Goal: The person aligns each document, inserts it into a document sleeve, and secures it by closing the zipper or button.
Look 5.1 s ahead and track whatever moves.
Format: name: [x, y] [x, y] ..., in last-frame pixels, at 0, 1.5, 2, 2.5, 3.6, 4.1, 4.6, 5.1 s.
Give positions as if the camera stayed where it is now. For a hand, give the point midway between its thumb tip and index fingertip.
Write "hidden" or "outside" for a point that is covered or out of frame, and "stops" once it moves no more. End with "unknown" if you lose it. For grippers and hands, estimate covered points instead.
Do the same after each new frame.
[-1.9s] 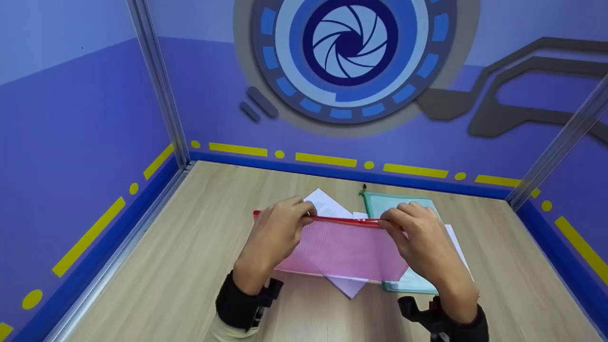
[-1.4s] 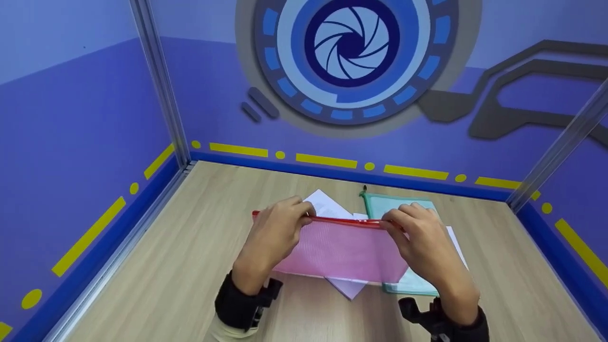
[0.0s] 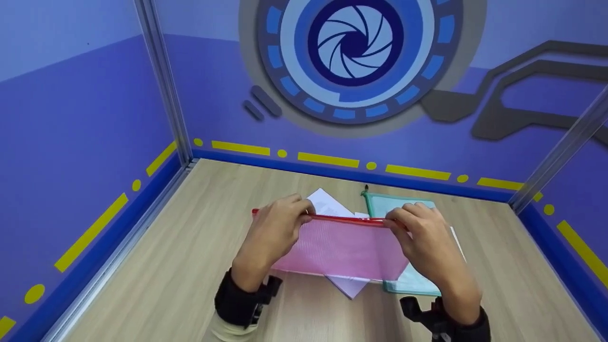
pink mesh sleeve with red zipper: [333, 247] [325, 243] [325, 243] [323, 243] [318, 237] [314, 233] [307, 222] [333, 216]
left hand: [316, 222] [305, 217] [304, 215] [302, 214] [292, 209] [285, 204] [278, 200] [289, 201]
right hand: [387, 228] [395, 226] [395, 225] [398, 225] [402, 224] [404, 224] [408, 220] [432, 199]

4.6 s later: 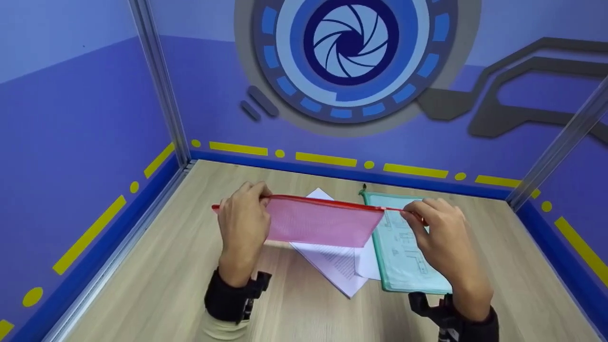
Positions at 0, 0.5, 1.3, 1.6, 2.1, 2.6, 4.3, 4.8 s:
pink mesh sleeve with red zipper: [304, 221] [329, 215] [406, 192] [388, 183] [354, 169] [352, 186] [280, 242] [278, 237]
left hand: [275, 200] [286, 201] [353, 226] [358, 233] [353, 224] [324, 207] [319, 240] [306, 212]
right hand: [405, 218] [428, 197] [388, 203] [378, 204] [359, 212] [373, 208] unknown

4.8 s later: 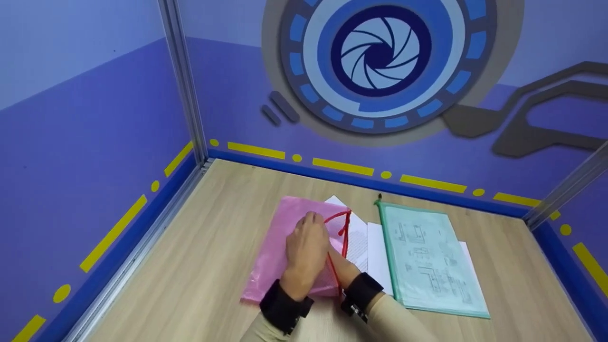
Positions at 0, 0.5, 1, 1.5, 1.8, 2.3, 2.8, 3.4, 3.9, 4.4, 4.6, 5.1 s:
pink mesh sleeve with red zipper: [295, 249] [289, 244] [283, 241] [282, 242] [281, 242] [282, 242] [283, 243] [282, 244] [280, 243] [277, 243] [279, 245] [282, 247]
green zipper sleeve with drawing inside: [427, 257] [427, 257] [427, 257] [427, 257] [427, 255] [433, 244] [444, 250] stops
white printed document: [378, 253] [378, 253] [378, 253] [378, 253] [375, 247] [394, 251] [398, 245] [366, 277] [400, 241] [391, 246] [382, 248] [369, 255]
left hand: [325, 228] [321, 227] [314, 223] [314, 224] [313, 224] [315, 224] [315, 225] [317, 227] [315, 226] [318, 234] [319, 235] [322, 236]

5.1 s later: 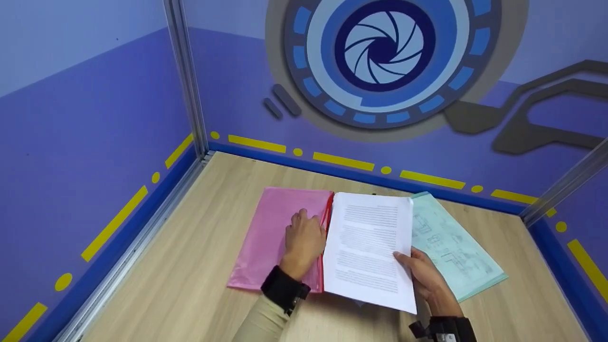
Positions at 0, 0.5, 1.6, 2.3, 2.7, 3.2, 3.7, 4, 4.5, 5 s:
pink mesh sleeve with red zipper: [283, 239] [282, 239] [298, 241] [307, 243] [310, 247] [321, 253] [325, 256] [324, 256] [325, 256] [300, 240]
white printed document: [370, 248] [365, 250] [356, 252] [353, 247] [354, 251] [330, 256] [325, 256] hidden hidden hidden
left hand: [323, 229] [325, 230] [337, 239] [345, 238] [352, 243] [359, 250] [365, 255] [364, 253] [362, 251] [333, 227]
right hand: [396, 252] [390, 254] [383, 253] [371, 248] [366, 250] [355, 253] [352, 258] [350, 256] [350, 254] [360, 242]

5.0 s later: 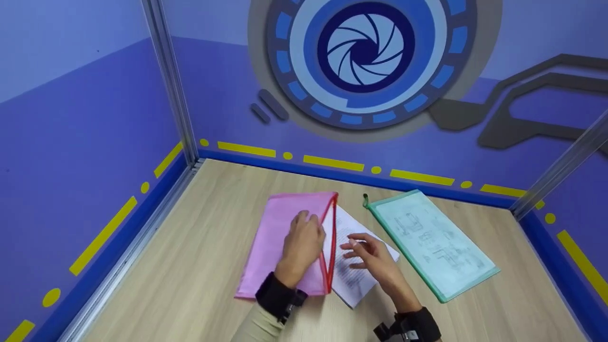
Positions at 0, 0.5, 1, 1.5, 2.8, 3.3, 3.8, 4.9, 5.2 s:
pink mesh sleeve with red zipper: [290, 243] [265, 236] [265, 237] [265, 237] [275, 240] [275, 238] [268, 235] [279, 239] [279, 239]
white printed document: [347, 249] [347, 249] [339, 248] [341, 251] [330, 263] [337, 259] [371, 234] [360, 237] [357, 242]
left hand: [322, 229] [298, 223] [299, 222] [300, 224] [311, 233] [309, 230] [300, 224] [314, 225] [312, 223]
right hand: [351, 243] [364, 242] [368, 251] [373, 258] [354, 255] [362, 253] [401, 235] [387, 241] [382, 245]

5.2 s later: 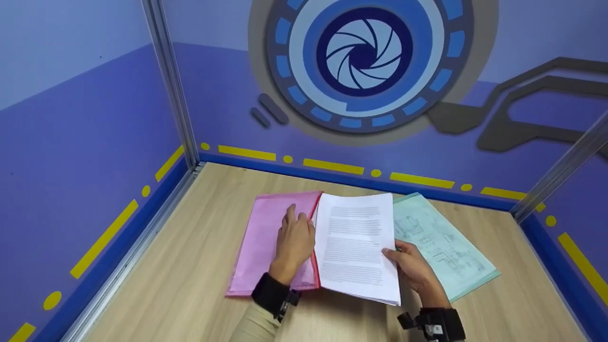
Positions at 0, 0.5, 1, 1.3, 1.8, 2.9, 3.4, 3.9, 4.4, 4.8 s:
pink mesh sleeve with red zipper: [278, 242] [282, 242] [284, 246] [286, 247] [295, 248] [309, 254] [317, 261] [317, 260] [327, 266] [333, 268]
white printed document: [356, 245] [352, 246] [346, 247] [344, 248] [341, 250] [354, 256] [319, 261] hidden hidden hidden
left hand: [312, 226] [317, 231] [322, 237] [326, 241] [333, 242] [348, 249] [355, 253] [353, 251] [360, 255] [365, 261]
right hand: [382, 248] [378, 249] [374, 247] [371, 247] [362, 251] [350, 254] [347, 258] [348, 256] [374, 237] [384, 234]

